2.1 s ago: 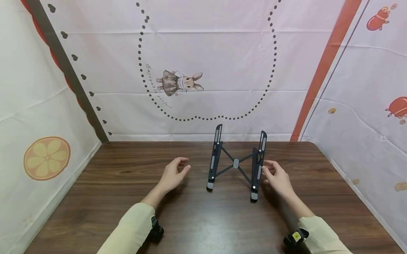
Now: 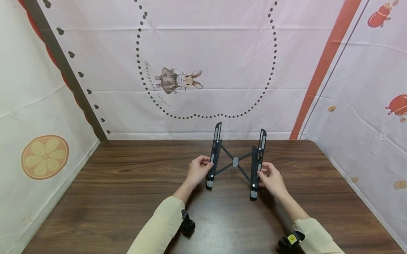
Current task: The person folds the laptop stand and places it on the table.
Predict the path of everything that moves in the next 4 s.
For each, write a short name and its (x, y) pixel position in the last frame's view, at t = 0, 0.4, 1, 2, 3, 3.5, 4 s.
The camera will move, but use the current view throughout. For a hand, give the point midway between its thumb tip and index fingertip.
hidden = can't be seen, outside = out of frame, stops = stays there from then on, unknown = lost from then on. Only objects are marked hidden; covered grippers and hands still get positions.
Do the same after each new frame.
black folding laptop stand: (235, 162) (235, 161) (235, 162) (226, 162) (214, 160) (209, 160) (207, 159)
left hand: (209, 162) (210, 163) (208, 164) (200, 166) (188, 167) (183, 166) (182, 166)
right hand: (258, 169) (257, 169) (257, 169) (248, 167) (235, 165) (230, 163) (228, 162)

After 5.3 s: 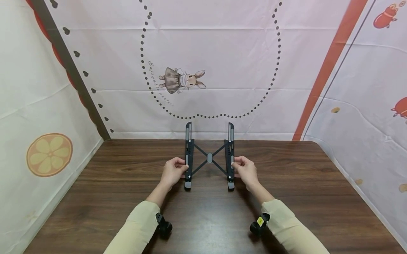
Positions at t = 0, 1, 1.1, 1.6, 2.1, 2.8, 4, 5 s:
left hand: (184, 166) (185, 166) (185, 166) (186, 166) (188, 166) (190, 166) (192, 166) (195, 167)
right hand: (230, 162) (230, 162) (230, 162) (229, 162) (228, 162) (226, 162) (224, 163) (220, 163)

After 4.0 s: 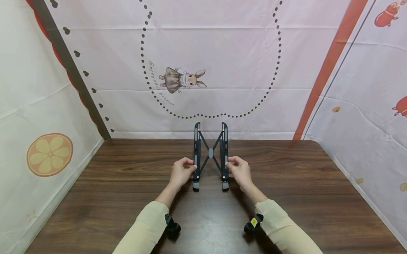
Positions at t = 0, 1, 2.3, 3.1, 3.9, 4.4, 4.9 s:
left hand: (193, 165) (196, 166) (200, 167) (203, 167) (206, 167) stops
right hand: (224, 162) (220, 162) (217, 163) stops

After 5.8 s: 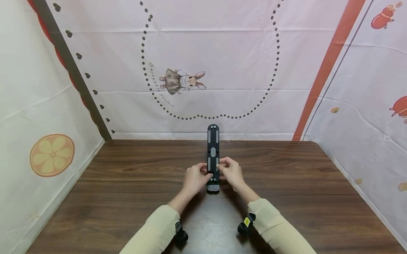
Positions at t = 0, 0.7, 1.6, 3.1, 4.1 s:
left hand: (207, 171) (209, 182) (212, 186) (202, 184) (196, 182)

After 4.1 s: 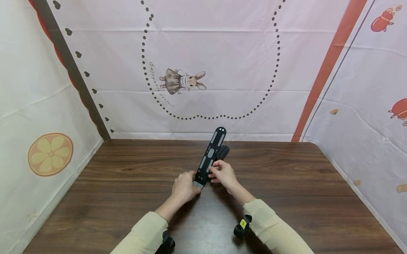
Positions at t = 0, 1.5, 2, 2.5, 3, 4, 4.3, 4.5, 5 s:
left hand: (195, 182) (186, 178) (186, 177) (185, 176) (185, 175) (181, 178) stops
right hand: (208, 168) (226, 148) (230, 142) (230, 140) (230, 144) stops

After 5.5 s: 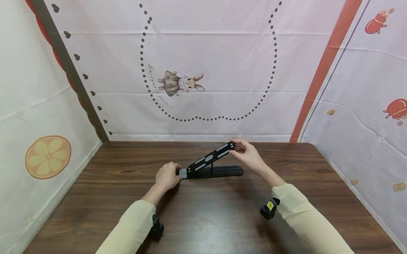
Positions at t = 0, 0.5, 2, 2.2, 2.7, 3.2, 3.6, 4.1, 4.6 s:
left hand: (178, 173) (176, 170) (186, 167) (189, 167) (189, 167) (188, 166) (187, 165) (186, 163) (185, 161)
right hand: (228, 146) (226, 148) (225, 149) (226, 149) (225, 149) (224, 151) (222, 153) (220, 155) (217, 158)

